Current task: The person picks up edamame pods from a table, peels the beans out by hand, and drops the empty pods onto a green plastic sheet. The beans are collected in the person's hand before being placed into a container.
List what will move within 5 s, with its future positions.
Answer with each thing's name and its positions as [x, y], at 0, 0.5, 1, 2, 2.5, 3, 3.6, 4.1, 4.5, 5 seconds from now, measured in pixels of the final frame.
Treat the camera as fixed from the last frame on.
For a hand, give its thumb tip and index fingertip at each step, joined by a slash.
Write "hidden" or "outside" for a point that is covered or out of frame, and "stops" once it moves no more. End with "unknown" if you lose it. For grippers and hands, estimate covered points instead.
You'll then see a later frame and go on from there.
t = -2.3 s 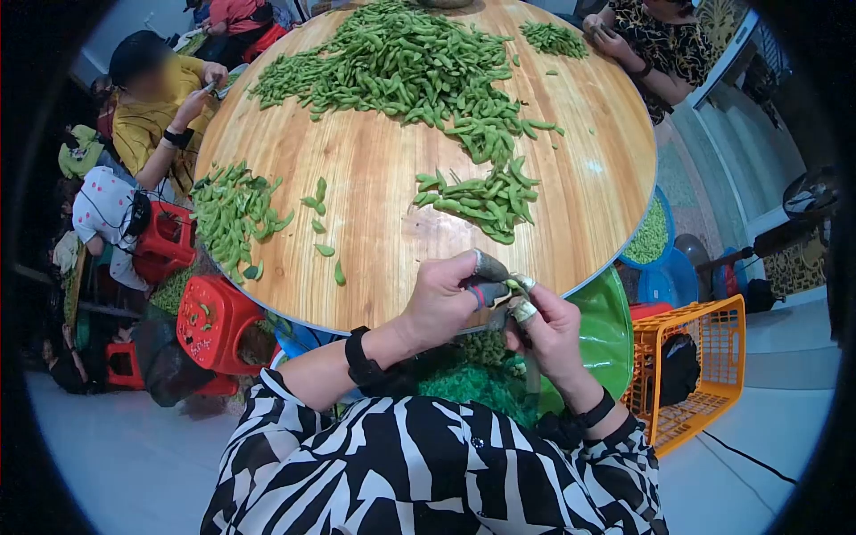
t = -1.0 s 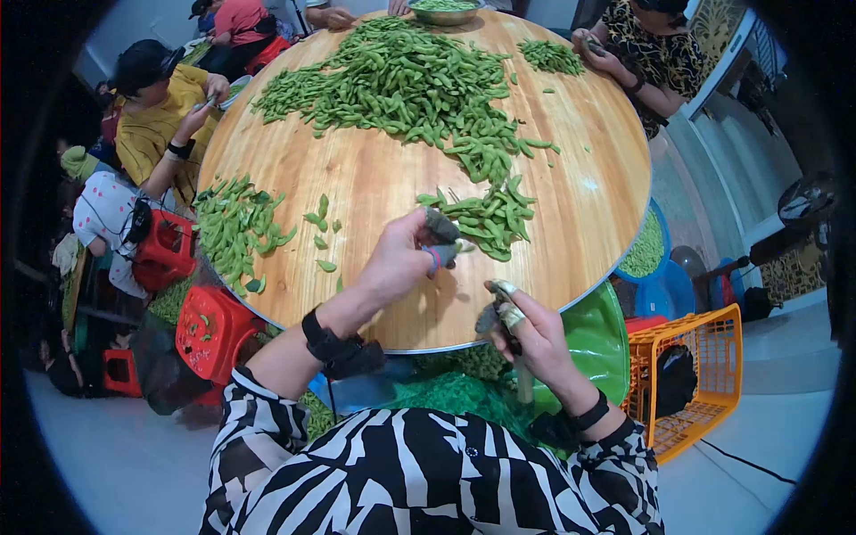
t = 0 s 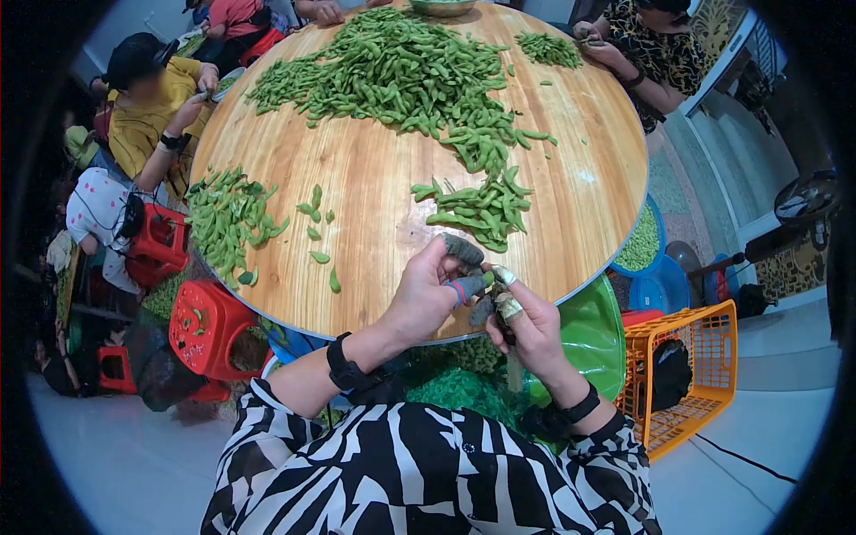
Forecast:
small knife with pale handle: [510, 342] [520, 345] [523, 347] [526, 351] [519, 353] [521, 350] [533, 346] [529, 354] [528, 348] [517, 349]
green edamame pod: [487, 277] [491, 283] [501, 306] hidden hidden hidden hidden hidden hidden hidden
green edamame pod: hidden hidden hidden [479, 270] [500, 288] [500, 294] hidden hidden hidden hidden
green edamame pod: hidden hidden hidden hidden hidden hidden hidden hidden [456, 234] [498, 276]
left hand: [476, 279]/[476, 257] [479, 282]/[477, 260] [496, 305]/[498, 281] [479, 284]/[485, 265] [494, 292]/[493, 264] [488, 288]/[489, 262] [403, 280]/[413, 264] [400, 231]/[407, 216] [456, 240]/[455, 236] [488, 282]/[495, 275]
right hand: [506, 298]/[489, 268] [508, 301]/[490, 275] [509, 325]/[501, 294] [523, 304]/[502, 286] [517, 308]/[497, 280] [512, 313]/[498, 283] [520, 324]/[511, 300] [520, 323]/[505, 303] [528, 304]/[507, 279] [515, 301]/[496, 267]

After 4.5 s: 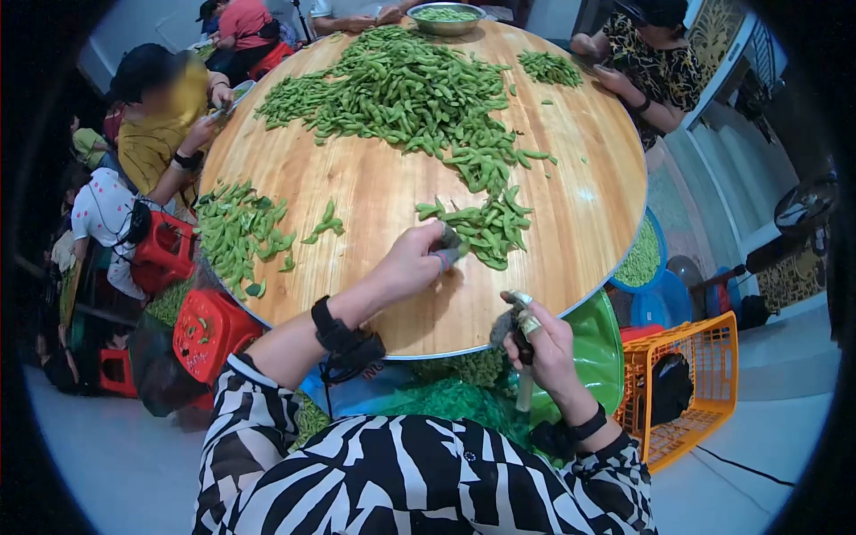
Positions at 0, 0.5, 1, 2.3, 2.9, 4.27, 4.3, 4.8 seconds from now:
green edamame pod: [457, 251] [497, 292] [497, 296] [508, 304] [509, 305] [518, 321] [518, 322] [491, 302]
left hand: [458, 258]/[457, 253] [488, 298]/[495, 291] [488, 298]/[494, 290] [493, 321]/[499, 301] [497, 310]/[500, 307] [499, 321]/[502, 304] [500, 324]/[502, 305] [467, 320]/[477, 305]
right hand: [526, 319]/[506, 295] [513, 316]/[495, 284] [514, 313]/[494, 288] [526, 316]/[498, 296] [524, 318]/[504, 297] [522, 321]/[510, 320] [521, 320]/[510, 320] [509, 335]/[503, 331]

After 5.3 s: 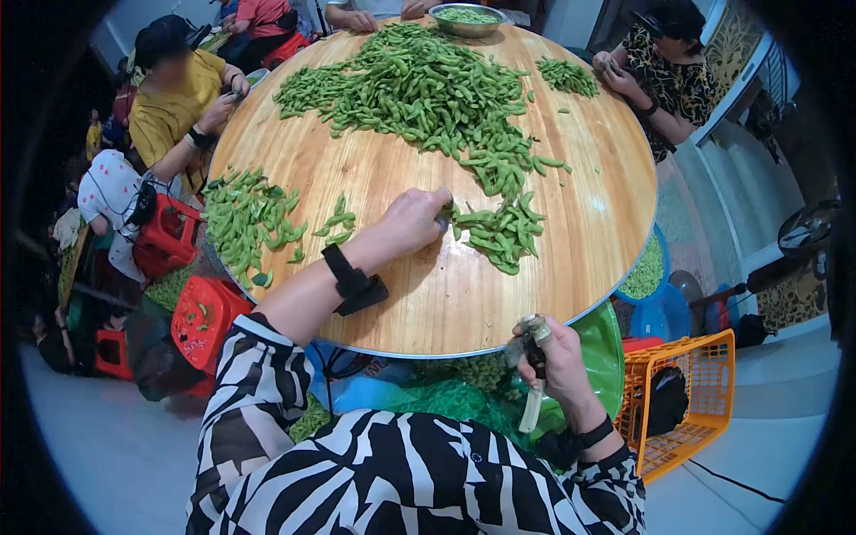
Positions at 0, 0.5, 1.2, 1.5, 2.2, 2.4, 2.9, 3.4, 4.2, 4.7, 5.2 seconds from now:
small knife with pale handle: [538, 377] [530, 387] [522, 366] [523, 368] [534, 367] [536, 369] [533, 380] stops
green edamame pod: [445, 214] [436, 237] [507, 296] [507, 300] [525, 334] [517, 348] hidden hidden hidden hidden hidden
green edamame pod: hidden hidden hidden hidden [444, 304] [444, 304] [449, 302] [500, 315] [509, 317] stops
left hand: [440, 218]/[441, 208] [428, 243]/[428, 235] [500, 304]/[502, 279] [500, 306]/[500, 278] [519, 329]/[521, 310] [509, 347]/[514, 332] [433, 308]/[434, 292] [493, 319]/[498, 309] [503, 319]/[508, 309] [501, 329]/[507, 309] [493, 324]/[504, 308]
right hand: [531, 329]/[516, 337] [536, 336]/[506, 330] [523, 316]/[506, 288] [523, 322]/[506, 290] [526, 349]/[524, 318] [525, 358]/[520, 343] [517, 372]/[505, 344] [519, 339]/[498, 319] [521, 335]/[504, 308] [524, 331]/[502, 312] [520, 329]/[503, 303]

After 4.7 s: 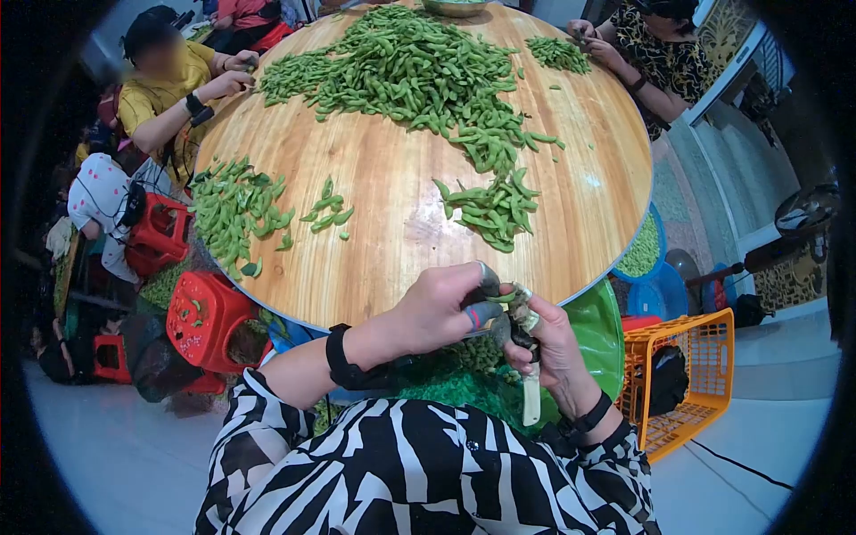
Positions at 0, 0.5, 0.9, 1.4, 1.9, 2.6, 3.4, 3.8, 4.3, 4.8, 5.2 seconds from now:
small knife with pale handle: [531, 365] [526, 365] [529, 354] [524, 352] [531, 349] [530, 343] [539, 359] [543, 358] [530, 356] [518, 355] [519, 350]
green edamame pod: [506, 297] [510, 293] [514, 295] [513, 308] [505, 318] hidden hidden hidden hidden hidden hidden
green edamame pod: hidden hidden hidden hidden hidden hidden hidden hidden [463, 207] [505, 274] [508, 275]
left hand: [497, 308]/[502, 287] [489, 304]/[500, 287] [492, 300]/[499, 287] [498, 313]/[496, 305] [498, 300]/[502, 309] [480, 327]/[489, 320] [378, 267]/[388, 253] [459, 218]/[462, 205] [464, 221]/[466, 228] [487, 275]/[499, 274] [489, 280]/[504, 269]
right hand: [521, 310]/[498, 291] [517, 308]/[498, 281] [525, 300]/[512, 300] [516, 312]/[510, 311] [523, 313]/[516, 314] [511, 325]/[516, 313] [534, 317]/[516, 316] [551, 308]/[532, 303] [538, 303]/[511, 284] [525, 293]/[499, 266] [522, 289]/[499, 267]

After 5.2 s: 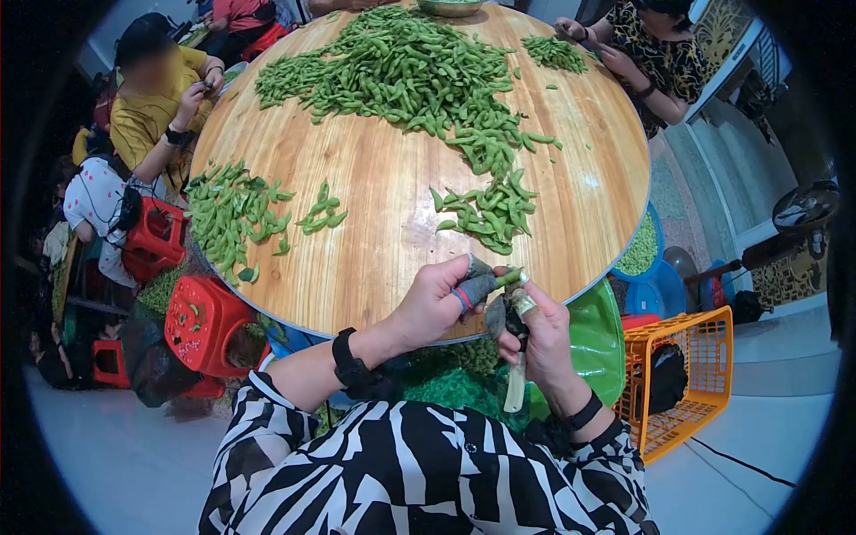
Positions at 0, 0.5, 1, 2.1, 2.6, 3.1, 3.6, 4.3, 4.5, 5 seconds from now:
small knife with pale handle: [519, 353] [526, 362] [519, 368] [535, 338] [544, 353] [536, 358] [536, 377] [521, 356] stops
green edamame pod: [507, 278] [507, 283] [496, 283] [513, 311] [525, 338] hidden hidden hidden hidden hidden
green edamame pod: hidden hidden hidden hidden hidden hidden [439, 208] [501, 282] [502, 283] [505, 293]
left hand: [488, 284]/[503, 272] [489, 287]/[503, 278] [479, 303]/[474, 291] [491, 330]/[488, 317] [500, 362]/[506, 343] [388, 248]/[404, 231] [426, 210]/[433, 197] [491, 291]/[489, 277] stops
right hand: [522, 292]/[498, 270] [526, 292]/[497, 274] [515, 294]/[487, 276] [517, 313]/[524, 288] [531, 352]/[539, 330] [523, 364]/[527, 346] [543, 326]/[518, 320] [525, 301]/[502, 275] [521, 303]/[499, 280] [518, 312]/[500, 283]

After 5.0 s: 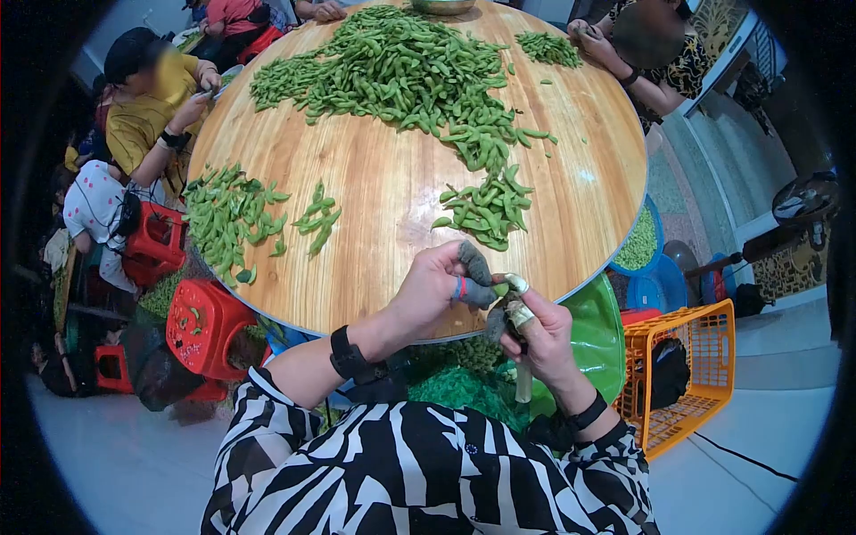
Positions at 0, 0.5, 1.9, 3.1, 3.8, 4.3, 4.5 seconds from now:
small knife with pale handle: [522, 352] [526, 345] [518, 350] [543, 350] [556, 370] [552, 371] [544, 363]
green edamame pod: [500, 289] [507, 322] hidden hidden hidden hidden hidden
green edamame pod: hidden hidden [499, 283] [526, 326] hidden hidden hidden
left hand: [485, 289]/[481, 276] [493, 316]/[490, 299] [492, 288]/[491, 256] [510, 332]/[520, 307] [513, 361]/[537, 309] [390, 284]/[371, 216] [356, 216]/[336, 178]
right hand: [514, 308]/[495, 279] [509, 332]/[508, 304] [513, 305]/[495, 275] [532, 343]/[536, 327] [544, 379]/[541, 364] [545, 379]/[540, 365] [529, 374]/[524, 354]

